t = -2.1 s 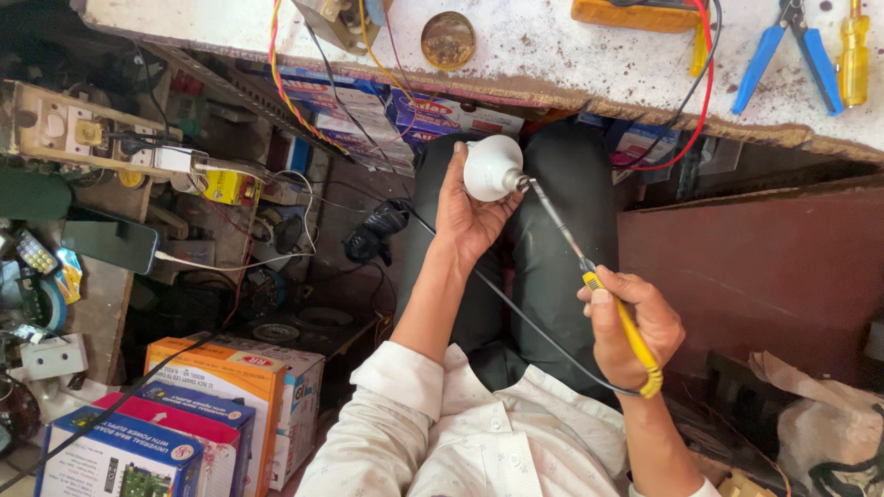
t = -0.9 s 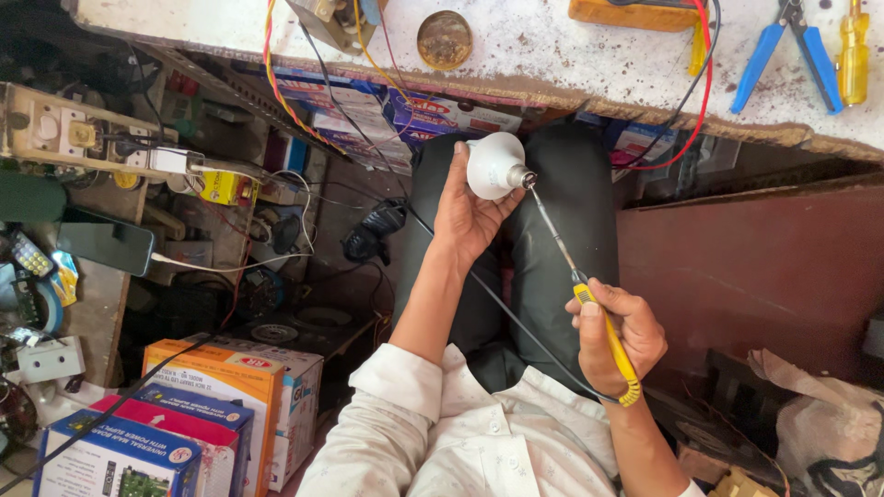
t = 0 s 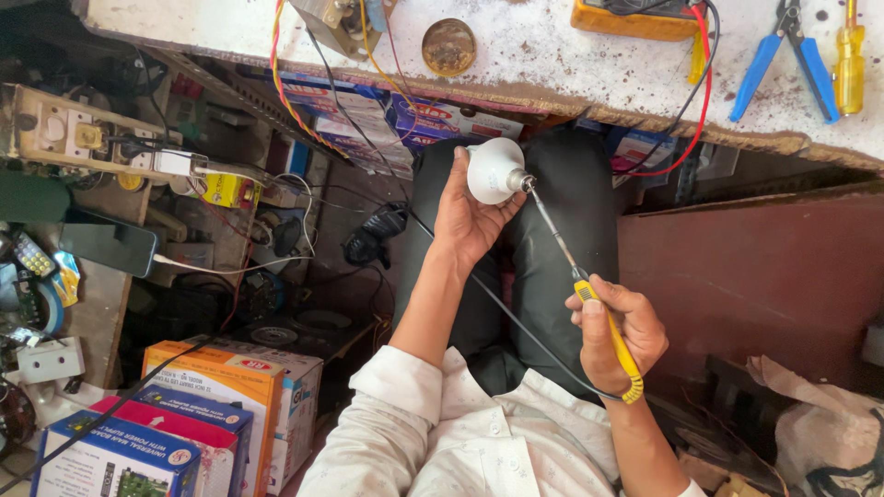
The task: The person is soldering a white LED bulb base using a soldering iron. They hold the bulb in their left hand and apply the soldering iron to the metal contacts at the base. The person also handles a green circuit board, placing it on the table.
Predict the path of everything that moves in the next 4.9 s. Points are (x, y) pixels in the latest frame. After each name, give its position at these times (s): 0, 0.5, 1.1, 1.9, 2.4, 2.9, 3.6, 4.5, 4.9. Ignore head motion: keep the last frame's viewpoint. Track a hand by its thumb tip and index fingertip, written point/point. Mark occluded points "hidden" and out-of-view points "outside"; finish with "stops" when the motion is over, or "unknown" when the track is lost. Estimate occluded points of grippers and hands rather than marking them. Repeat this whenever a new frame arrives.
left hand: (454, 150)/(497, 149) (453, 151)/(494, 149) (456, 157)/(489, 147) (454, 157)/(486, 149) (454, 156)/(483, 148) (458, 157)/(468, 145) (462, 163)/(473, 145) (459, 151)/(481, 147) (459, 151)/(482, 149)
right hand: (593, 303)/(595, 285) (601, 299)/(599, 283) (605, 302)/(600, 287) (598, 306)/(595, 290) (588, 312)/(589, 294) (592, 315)/(591, 297) (600, 318)/(601, 302) (595, 318)/(596, 299) (588, 318)/(590, 302)

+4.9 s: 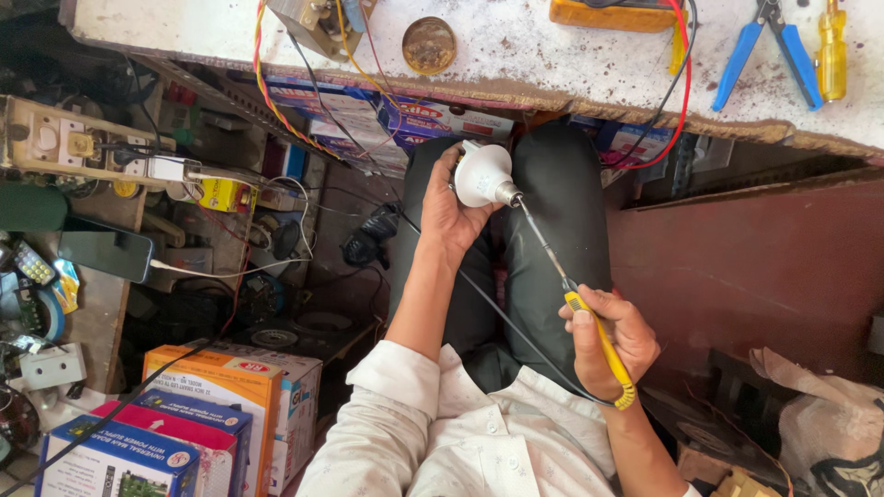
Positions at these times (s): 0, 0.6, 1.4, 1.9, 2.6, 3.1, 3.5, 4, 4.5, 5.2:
white LED bulb base housing: (485, 175) (485, 175) (516, 196) (565, 254) (602, 275) (620, 279) (648, 284) (685, 268) (679, 263) (502, 188)
yellow-handled soldering iron: (576, 302) (576, 302) (621, 255) (620, 213) (672, 241) (696, 250) (738, 262) (785, 243) (791, 229) (693, 189)
green circuit board: hidden hidden hidden (547, 239) (487, 192) (482, 181) (477, 155) outside outside outside
left hand: (451, 148)/(474, 144) (450, 149)/(470, 143) (465, 167)/(479, 155) (504, 242)/(519, 224) (446, 200)/(441, 187) (448, 188)/(443, 177) (442, 160)/(435, 143) outside (605, 150)/(562, 89) (516, 247)/(468, 136)
right hand: (581, 311)/(583, 295) (581, 311)/(583, 293) (596, 293)/(614, 259) (533, 286)/(606, 227) (568, 318)/(666, 253) (584, 321)/(687, 263) (608, 325)/(727, 273) (639, 306)/(766, 255) (630, 308)/(754, 261) (661, 264)/(662, 205)

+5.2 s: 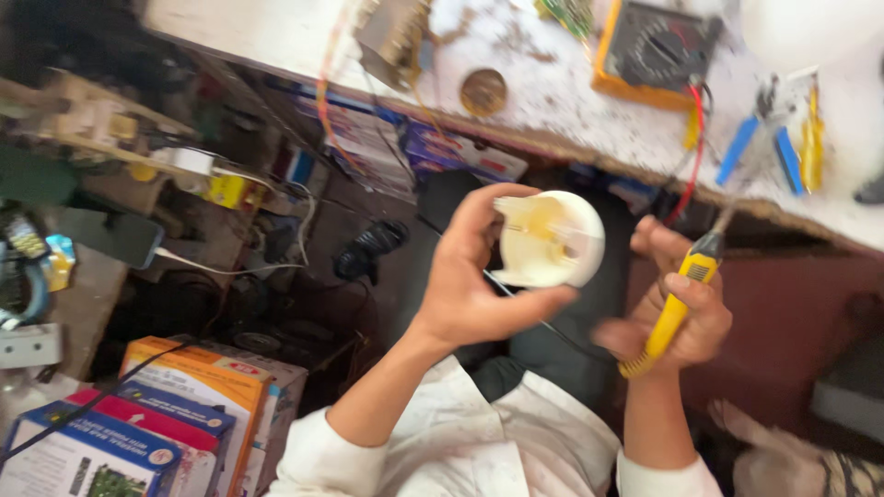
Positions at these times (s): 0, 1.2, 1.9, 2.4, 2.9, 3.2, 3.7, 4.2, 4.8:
white LED bulb base housing: (551, 240) (453, 178) (495, 179) stops
yellow-handled soldering iron: (700, 262) (562, 172) (617, 280) (610, 289) (609, 292) (612, 295) (616, 296) (616, 295) (644, 227)
left hand: (556, 291)/(527, 192) (422, 167)/(476, 159) (475, 166)/(507, 162) (468, 169)/(497, 168) (478, 169)/(493, 164) stops
right hand: (667, 320)/(673, 271) (573, 172)/(568, 159) (627, 292)/(630, 275) (622, 297)/(623, 277) (619, 305)/(623, 284) (617, 310)/(620, 289) (627, 307)/(629, 288) (628, 305)/(629, 287) (670, 237)/(654, 223)

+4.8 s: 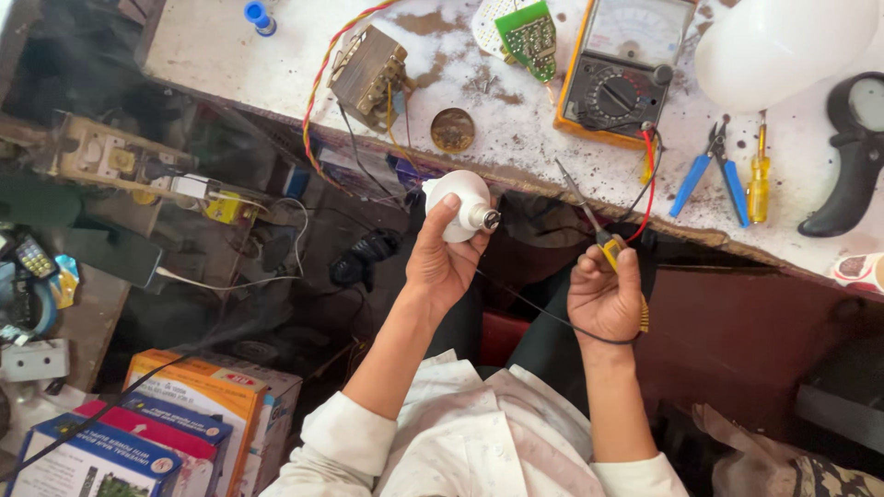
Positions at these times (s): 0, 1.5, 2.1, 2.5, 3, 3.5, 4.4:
yellow-handled soldering iron: (612, 247) (568, 330) stops
right hand: (636, 257)/(621, 243) (579, 337)/(579, 323) (572, 342)/(573, 328) (574, 343)/(575, 330) stops

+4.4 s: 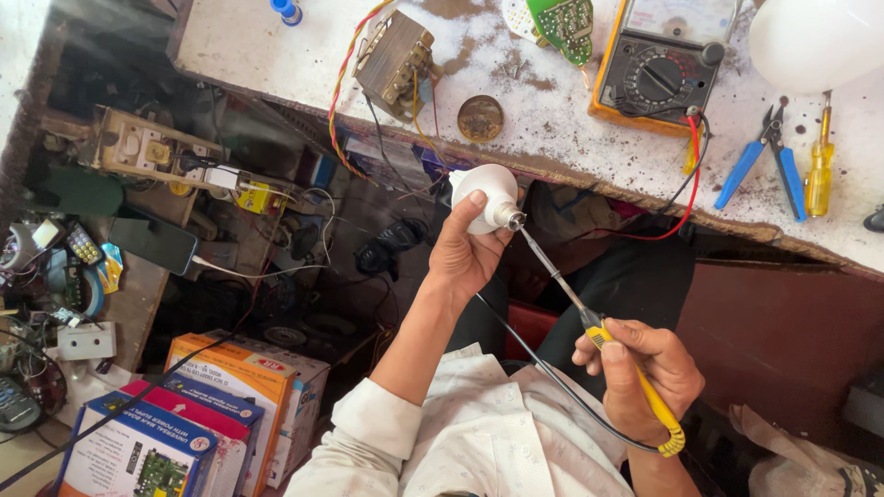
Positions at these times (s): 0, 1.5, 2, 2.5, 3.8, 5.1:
white LED bulb base housing: (486, 197) (494, 165) (493, 198) (491, 195) (489, 192) (482, 197)
yellow-handled soldering iron: (598, 335) (656, 250) (653, 301) (626, 317) (622, 319) (656, 245)
left hand: (478, 195)/(492, 178) (517, 177)/(458, 138) (479, 189)/(504, 189) (483, 189)/(506, 186) (482, 187)/(503, 183) (494, 197)/(471, 170)
right hand: (613, 343)/(611, 329) (689, 263)/(665, 251) (678, 308)/(670, 298) (642, 325)/(642, 310) (637, 325)/(636, 312) (684, 250)/(660, 240)

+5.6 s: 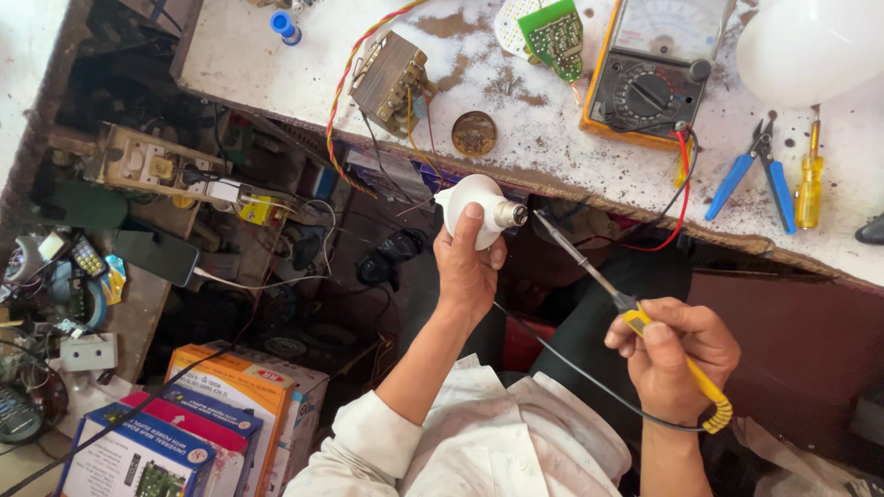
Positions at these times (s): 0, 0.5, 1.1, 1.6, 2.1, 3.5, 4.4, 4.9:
yellow-handled soldering iron: (637, 320) (619, 323) (606, 327) (606, 331) (607, 330) (639, 249) (557, 207) (582, 334)
left hand: (470, 206)/(488, 205) (473, 208)/(481, 197) (477, 204)/(476, 186) (475, 203)/(478, 187) (474, 202)/(478, 190) (469, 200)/(484, 195) stops
right hand: (657, 326)/(653, 316) (636, 331)/(636, 317) (619, 335)/(621, 324) (620, 340)/(625, 328) (621, 338)/(625, 326) (674, 262)/(654, 252) (576, 205)/(570, 197) (597, 341)/(598, 328)

